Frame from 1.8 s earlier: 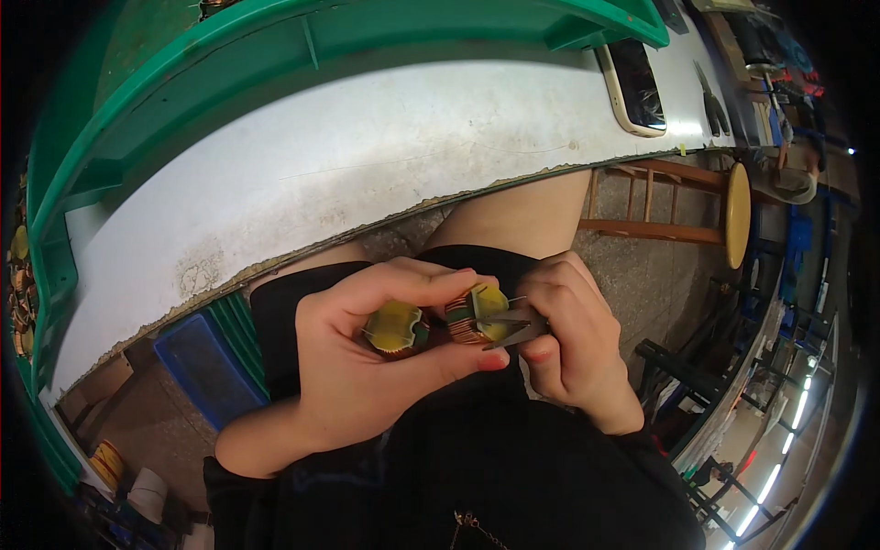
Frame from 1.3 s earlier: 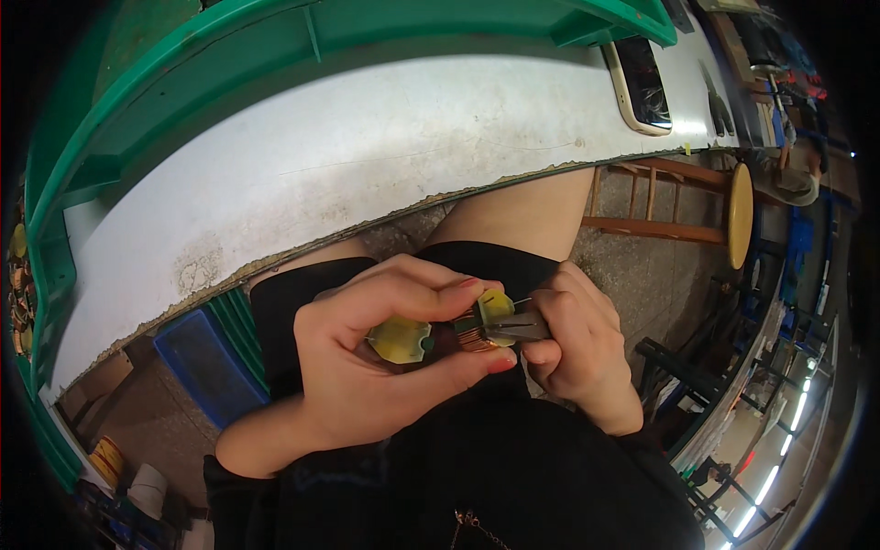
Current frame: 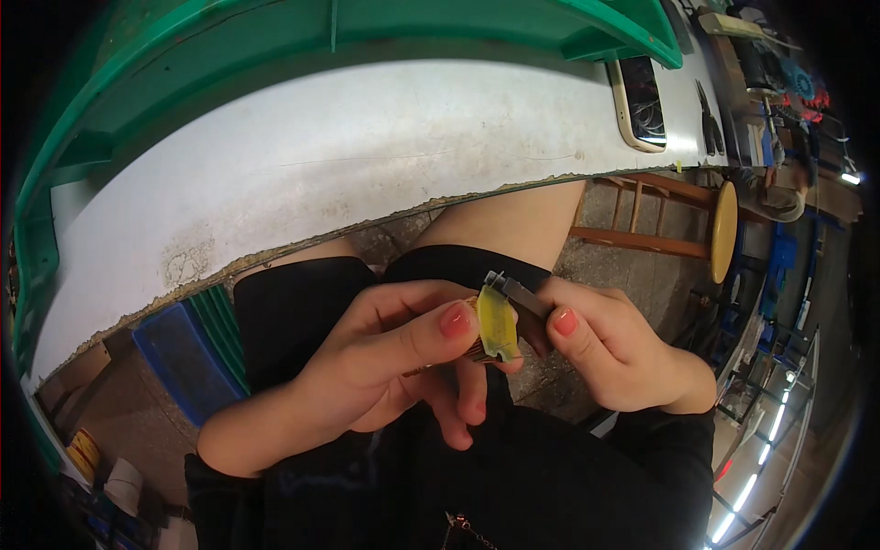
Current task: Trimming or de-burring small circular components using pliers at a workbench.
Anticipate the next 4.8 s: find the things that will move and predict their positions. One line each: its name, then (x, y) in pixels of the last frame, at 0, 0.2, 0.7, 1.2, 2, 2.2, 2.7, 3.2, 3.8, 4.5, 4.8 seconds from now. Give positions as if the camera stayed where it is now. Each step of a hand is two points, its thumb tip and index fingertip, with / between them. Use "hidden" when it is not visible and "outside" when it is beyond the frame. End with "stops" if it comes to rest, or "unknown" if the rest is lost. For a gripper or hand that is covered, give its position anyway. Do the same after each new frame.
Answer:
pliers with green handles: (531, 301) (529, 303) (525, 291) (514, 282) (549, 301) (542, 293) (566, 297) (548, 291) (553, 336) (557, 349) (580, 359)
copper coil with yellow base: (490, 327) (491, 326) (491, 306) (479, 293) (501, 327) (495, 318) (502, 326) (500, 315) (501, 317) (503, 332) (515, 356)
copper coil with yellow base: hidden hidden (403, 314) (400, 309) (411, 333) (413, 326) (430, 335) (434, 326) (430, 323) (430, 340) (432, 372)
left hand: (470, 291)/(509, 316) (465, 289)/(508, 312) (496, 351)/(469, 276) (494, 333)/(464, 281) (492, 376)/(482, 295) (496, 381)/(483, 297) (507, 381)/(486, 305) (505, 376)/(481, 302) (505, 379)/(479, 300) (513, 388)/(481, 323) (522, 396)/(487, 348)
right hand: (551, 320)/(544, 344) (543, 322)/(544, 344) (539, 306)/(547, 337) (517, 306)/(531, 314) (518, 313)/(535, 285) (512, 310)/(536, 285) (541, 315)/(539, 283) (520, 309)/(534, 279) (539, 346)/(526, 311) (533, 361)/(535, 327) (557, 373)/(541, 322)

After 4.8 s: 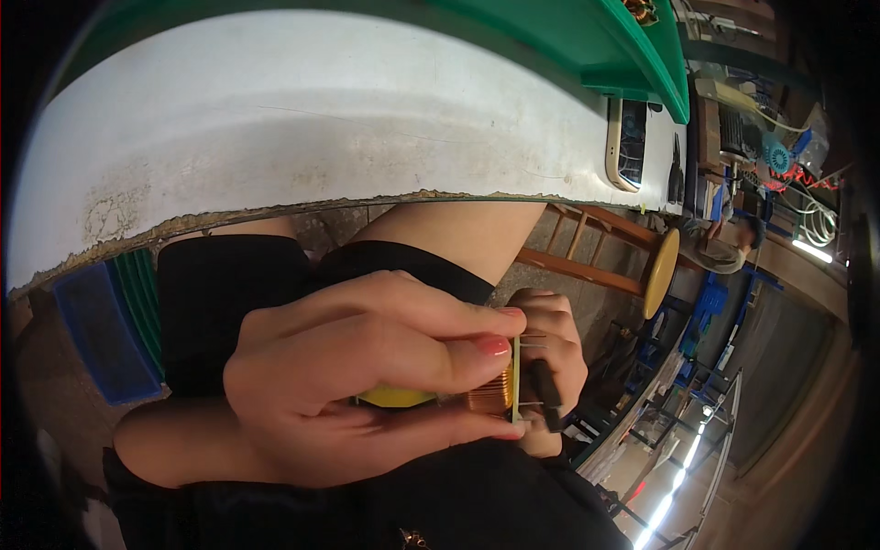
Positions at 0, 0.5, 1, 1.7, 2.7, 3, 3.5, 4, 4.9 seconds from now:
pliers with green handles: (545, 388) (531, 416) (552, 376) (634, 294) (571, 262) (559, 260) (531, 262) (520, 254) (548, 293)
copper coil with yellow base: (495, 385) (506, 414) (529, 430) (568, 360) hidden hidden hidden hidden hidden
copper coil with yellow base: (396, 396) (402, 425) (406, 404) (416, 355) hidden hidden hidden hidden hidden
left hand: (492, 425)/(476, 377) (494, 441)/(476, 413) (506, 454)/(516, 429) (536, 431)/(524, 348) unknown
right hand: (523, 401)/(502, 344) (507, 425)/(492, 364) (525, 391)/(508, 325) (654, 306)/(589, 295) (591, 276)/(525, 267) (576, 276)/(511, 265) (541, 275)/(490, 265) (517, 272)/(479, 256) (519, 309)/(507, 272)

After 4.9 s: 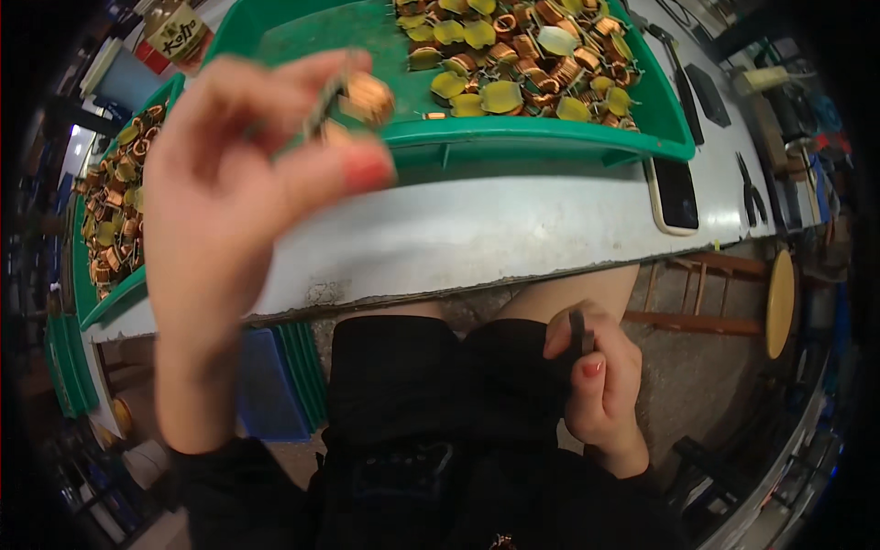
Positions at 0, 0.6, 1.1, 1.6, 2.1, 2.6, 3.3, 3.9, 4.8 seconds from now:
pliers with green handles: (579, 337) (526, 328) (582, 314) (554, 268) (628, 270) (561, 310) (539, 321) (550, 311) (555, 365)
copper coil with yellow base: (352, 107) (442, 289) (430, 285) (458, 289) (452, 295) (472, 305) (489, 339) (510, 318) (511, 335)
left hand: (359, 161)/(309, 114) (451, 349)/(434, 317) (442, 336)/(432, 313) (453, 330)/(465, 312) (449, 344)/(421, 265) (476, 357)/(449, 278) (480, 384)/(473, 309) (499, 358)/(488, 298) (500, 379)/(492, 316)
right hand: (553, 348)/(552, 327) (493, 349)/(527, 312) (516, 348)/(532, 319) (487, 314)/(497, 281) (519, 334)/(518, 320) (540, 333)/(559, 317) (520, 341)/(539, 327) (535, 326)/(553, 318) (529, 376)/(548, 352)

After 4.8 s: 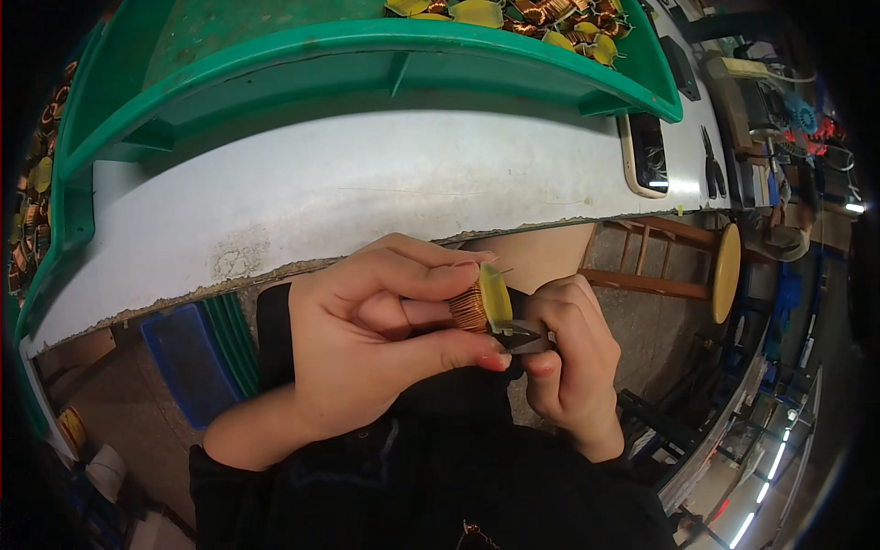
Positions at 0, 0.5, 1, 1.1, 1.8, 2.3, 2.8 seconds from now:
pliers with green handles: (531, 335) (573, 336) (544, 314) (550, 304) (535, 312) (570, 302) (606, 291)
copper coil with yellow base: (481, 301) (481, 303) (496, 322) (489, 314) (495, 323) (496, 306) (472, 254)
left hand: (473, 358)/(465, 280) (474, 350)/(471, 276) (454, 307)/(484, 275) (451, 303)/(473, 267) (473, 331)/(478, 278) (486, 354)/(488, 273) (479, 322)/(466, 219)
right hand: (502, 349)/(520, 319) (517, 346)/(532, 314) (522, 326)/(530, 300) (525, 321)/(533, 298) (508, 329)/(530, 313) unknown

